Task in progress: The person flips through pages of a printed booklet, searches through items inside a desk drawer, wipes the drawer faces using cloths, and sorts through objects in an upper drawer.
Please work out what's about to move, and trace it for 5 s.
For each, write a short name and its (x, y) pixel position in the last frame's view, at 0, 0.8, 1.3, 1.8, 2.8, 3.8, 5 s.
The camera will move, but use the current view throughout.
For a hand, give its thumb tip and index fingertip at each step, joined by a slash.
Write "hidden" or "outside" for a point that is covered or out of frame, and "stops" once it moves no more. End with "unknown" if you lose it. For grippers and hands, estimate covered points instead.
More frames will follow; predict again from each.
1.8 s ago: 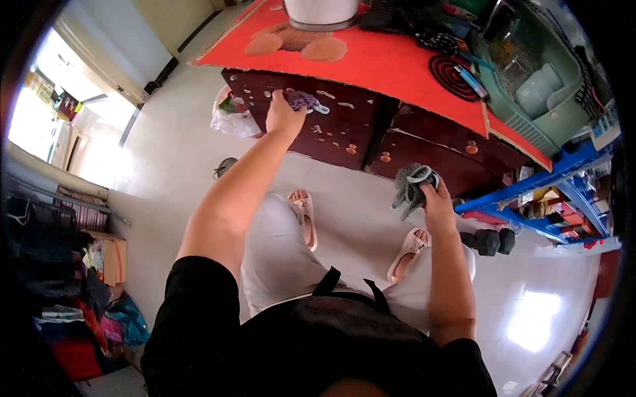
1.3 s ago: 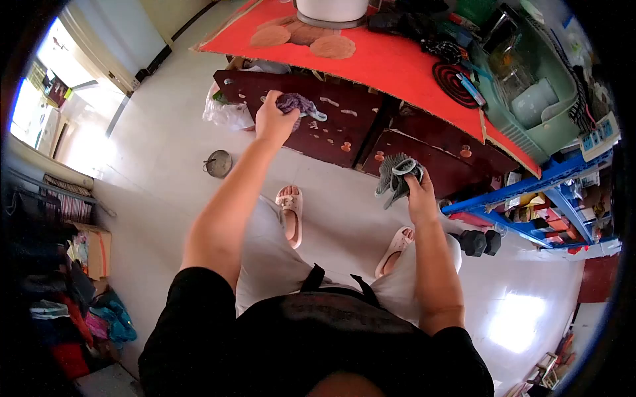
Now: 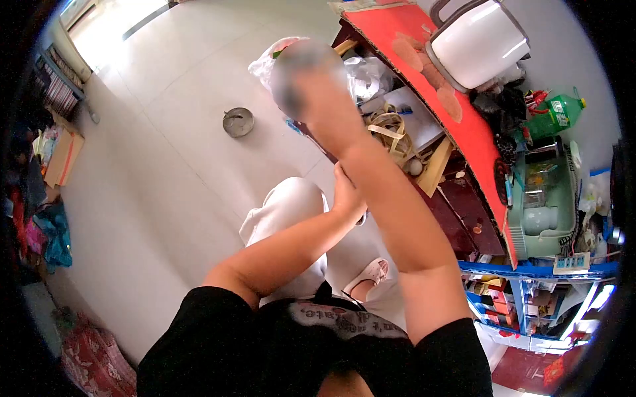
purple knitted cloth: hidden (362, 181) (363, 180) (320, 104) (250, 91) (364, 192) (398, 238)
gray-green striped cloth: (290, 87) (440, 168) (436, 185) (418, 178) (418, 177) (418, 177) (449, 204)
dark red wooden drawer: (323, 144) (356, 151) stops
left hand: (374, 177)/(359, 162) (365, 180)/(347, 159) (363, 180)/(349, 161) (334, 118)/(317, 90) (252, 89)/(255, 81) (369, 199)/(372, 188) (393, 238)/(401, 232)
right hand: (309, 103)/(297, 79) (445, 176)/(450, 169) (441, 198)/(444, 189) (412, 196)/(426, 175) (413, 190)/(427, 174) (416, 188)/(429, 176) (442, 218)/(453, 201)

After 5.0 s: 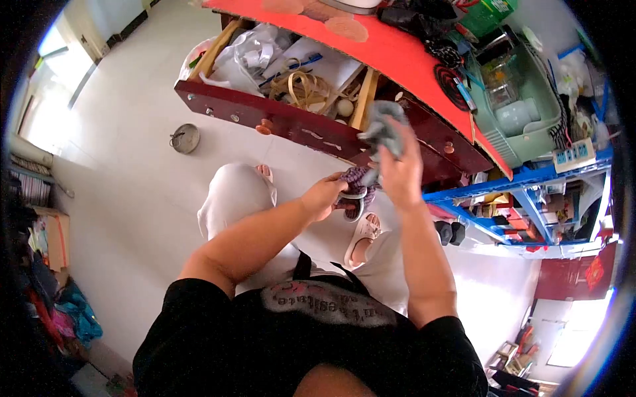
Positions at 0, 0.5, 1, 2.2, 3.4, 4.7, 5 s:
purple knitted cloth: (355, 187) (342, 176) (329, 179) (353, 183) (351, 177) stops
gray-green striped cloth: (384, 129) (379, 149) (345, 173) (369, 196) (366, 193) (364, 187) (365, 187)
blue and white toothbrush: (298, 65) (298, 65) (298, 65) (298, 65) (370, 141) (390, 178) (399, 182)
tangle of tan straps: (302, 89) (302, 89) (302, 89) (310, 100) (327, 97) stops
left hand: (348, 188)/(357, 179) (333, 177)/(341, 167) (323, 178)/(327, 172) (362, 195)/(359, 185) (363, 186)/(362, 177) stops
right hand: (383, 148)/(387, 125) (380, 146)/(373, 143) (351, 156)/(346, 156) (297, 89)/(306, 91) (378, 171)/(380, 162) (393, 195)/(390, 193) (398, 195)/(397, 191)

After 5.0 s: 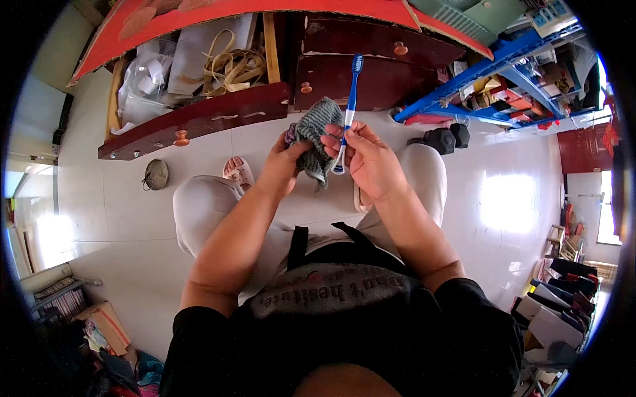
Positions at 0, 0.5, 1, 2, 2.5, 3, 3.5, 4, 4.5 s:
purple knitted cloth: (291, 136) (292, 136) (292, 137) (300, 134) (301, 134) (308, 134) (308, 131) (309, 134) (315, 136)
gray-green striped cloth: (317, 137) (319, 138) (318, 137) (325, 144) (324, 139) (331, 154) (329, 161) (332, 147) (334, 167)
blue and white toothbrush: (350, 114) (349, 115) (346, 115) (233, 36) hidden hidden hidden hidden hidden
tangle of tan straps: (233, 67) (233, 67) (233, 67) (233, 67) (247, 67) (229, 75) (209, 84) stops
white plastic bag: (145, 84) (145, 84) (145, 84) (145, 84) (145, 84) (139, 90) (149, 68) (137, 75) (137, 75)
small clear plastic bag: hidden hidden hidden hidden hidden hidden (161, 104) (147, 113) (151, 86)
left hand: (308, 142)/(305, 128) (308, 142)/(304, 129) (309, 143)/(305, 130) (316, 143)/(313, 125) (317, 144)/(314, 127) (321, 141)/(318, 126) (321, 140)/(317, 123) (322, 142)/(318, 124) (327, 141)/(323, 128)
right hand: (351, 131)/(348, 128) (355, 129)/(350, 122) (349, 136)/(347, 124) (219, 51)/(229, 28) (208, 87)/(213, 75) (147, 105)/(131, 76) (152, 58)/(167, 33) (143, 125)/(126, 111) (149, 79)/(151, 76)

